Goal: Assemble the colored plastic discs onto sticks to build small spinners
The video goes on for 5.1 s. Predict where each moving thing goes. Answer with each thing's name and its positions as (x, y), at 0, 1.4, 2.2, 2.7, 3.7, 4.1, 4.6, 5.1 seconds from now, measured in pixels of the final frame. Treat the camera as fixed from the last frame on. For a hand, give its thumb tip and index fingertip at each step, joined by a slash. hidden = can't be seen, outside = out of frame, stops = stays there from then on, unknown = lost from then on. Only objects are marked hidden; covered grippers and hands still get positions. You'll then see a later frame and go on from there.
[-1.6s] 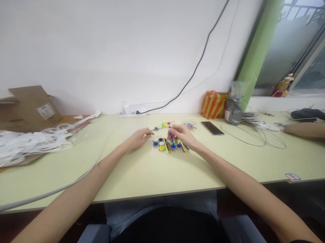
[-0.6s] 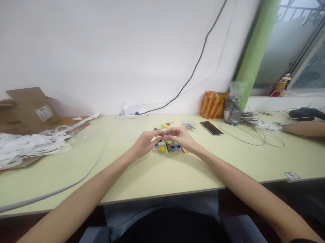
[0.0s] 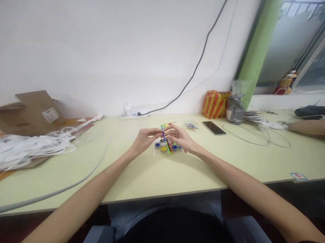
blue plastic stick: (164, 133) (148, 150) (152, 150) stops
black plastic disc: (157, 130) (157, 130) (157, 130) (157, 130) (161, 131) (164, 133) (163, 133) (161, 135)
black plastic stick: (154, 131) (154, 131) (154, 131) (154, 131) (162, 130) (165, 132) stops
left hand: (162, 134)/(165, 133) (151, 148)/(150, 148) (153, 146)/(153, 147) (152, 144)/(151, 145) (161, 139)/(158, 136) (162, 136)/(163, 129) (165, 137)/(163, 131) (165, 137)/(161, 139)
right hand: (166, 138)/(164, 132) (174, 136)/(171, 138) (174, 137)/(170, 140) (174, 132)/(169, 132) (159, 134)/(162, 135) (164, 127)/(166, 127) (162, 130)/(165, 132) (161, 134)/(165, 135)

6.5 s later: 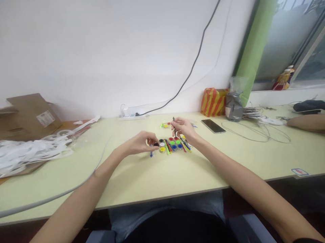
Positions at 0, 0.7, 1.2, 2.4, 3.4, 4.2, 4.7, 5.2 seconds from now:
black plastic stick: (175, 127) (174, 127) (174, 127) (156, 142) (150, 148) stops
left hand: (160, 148)/(159, 146) (157, 152)/(158, 149) (158, 153)/(159, 149) (148, 135)/(146, 141) (142, 135)/(140, 141) (144, 135)/(141, 142) (148, 136)/(143, 143) (148, 135)/(144, 143)
right hand: (170, 122)/(174, 126) (170, 122)/(174, 125) (170, 122)/(174, 125) (150, 134)/(155, 139) (149, 143)/(147, 144) (167, 125)/(163, 124) (169, 126)/(167, 126) (170, 123)/(164, 121)

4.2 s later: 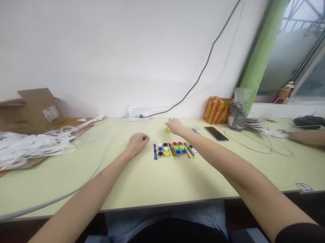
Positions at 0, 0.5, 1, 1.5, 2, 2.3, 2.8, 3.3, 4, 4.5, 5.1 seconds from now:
yellow plastic disc: (168, 130) (169, 131) (168, 127) (165, 134) (167, 135) (166, 137) (168, 137) (151, 138) (149, 144) stops
yellow plastic stick: hidden (167, 131) (167, 129) (166, 135) (167, 136) (166, 138) (168, 134) (175, 133) (174, 137) (172, 137) (158, 139)
left hand: (149, 137)/(145, 144) (152, 139)/(147, 145) (152, 137)/(148, 145) (166, 138)/(165, 137) (167, 139)/(167, 140) (166, 144)/(166, 146) (169, 141)/(164, 145) (155, 139)/(153, 138) (148, 145)/(148, 144) (150, 147)/(150, 145) (151, 144)/(152, 144)
right hand: (171, 129)/(167, 128) (173, 130)/(170, 130) (174, 127)/(168, 125) (167, 138)/(164, 132) (166, 138)/(169, 135) (166, 141)/(171, 141) (168, 138)/(170, 139) (174, 132)/(176, 134) (173, 134)/(174, 136) (172, 136)/(173, 138) (160, 135)/(161, 140)

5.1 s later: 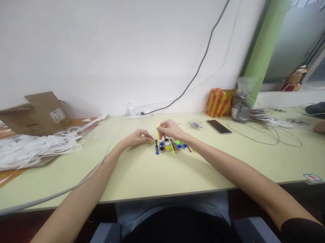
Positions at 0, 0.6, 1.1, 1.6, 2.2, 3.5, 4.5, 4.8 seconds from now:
yellow plastic stick: (158, 134) (157, 144) (159, 147) stops
red plastic disc: hidden (173, 125) (173, 125) (173, 125) (167, 125) (167, 138) (152, 138) (150, 144)
red plastic stick: (177, 124) (177, 124) (177, 124) (177, 124) (166, 122) (167, 140) (170, 134) (170, 133)
left hand: (153, 140)/(153, 140) (154, 141)/(153, 142) (154, 142)/(155, 141) (155, 139)/(154, 140) (159, 130)/(159, 128) (170, 145)/(171, 148) (154, 140)/(155, 139) (152, 146)/(152, 145)
right hand: (160, 131)/(161, 135) (154, 141)/(157, 143) (156, 141)/(160, 144) (177, 122)/(173, 119) (168, 123)/(166, 124) (165, 141)/(168, 142) (168, 134)/(171, 135) (168, 133)/(172, 134)

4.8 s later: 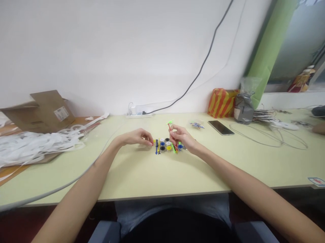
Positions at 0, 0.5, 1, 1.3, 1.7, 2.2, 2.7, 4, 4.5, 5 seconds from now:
red plastic disc: (150, 144) (148, 149) (147, 150) (147, 150) (149, 150) (150, 148) (152, 146) stops
red plastic stick: (171, 133) (171, 133) (167, 133) (167, 134) (168, 133) (168, 132) (169, 132) (155, 144) (155, 148) (155, 149)
green plastic disc: (171, 124) (171, 124) (171, 124) (171, 124) (171, 124) (171, 124) (171, 124) (171, 124) (171, 124) (164, 122)
left hand: (153, 146)/(153, 145) (150, 147)/(146, 148) (150, 149)/(145, 149) (151, 150)/(147, 151) (154, 149)/(149, 150) (155, 147)/(150, 147) (154, 148)/(150, 147) (148, 132)/(146, 137) (145, 131)/(145, 134) (148, 132)/(147, 137)
right hand: (169, 133)/(172, 134) (168, 133)/(172, 134) (167, 135)/(170, 136) (166, 136)/(169, 138) (166, 135)/(170, 137) (167, 135)/(170, 136) (167, 135)/(170, 136) (157, 140)/(160, 143) (160, 135)/(163, 136) (173, 125)/(168, 123)

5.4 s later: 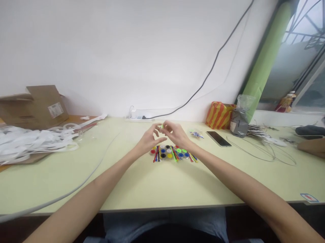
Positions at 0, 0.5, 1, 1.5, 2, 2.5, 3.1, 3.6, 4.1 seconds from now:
green plastic disc: (161, 127) (169, 140) (160, 130) (149, 132) (150, 144) (151, 159) (151, 160) (152, 159) (151, 156)
green plastic stick: (162, 128) (170, 137) (175, 138) (158, 152) stops
left hand: (164, 138)/(163, 129) (171, 146)/(165, 148) (164, 134)/(163, 132) (156, 130)/(155, 128) (152, 126)/(148, 129) (151, 159)/(148, 155) (151, 161)/(142, 159) (153, 158)/(140, 157) (155, 151)/(142, 152)
right hand: (162, 130)/(161, 129) (168, 141)/(173, 144) (170, 135)/(174, 141) (160, 145)/(158, 142) (173, 139)/(172, 135) (193, 134)/(189, 133) (192, 134)/(188, 134) (194, 133)/(190, 133) (197, 137)/(192, 131)

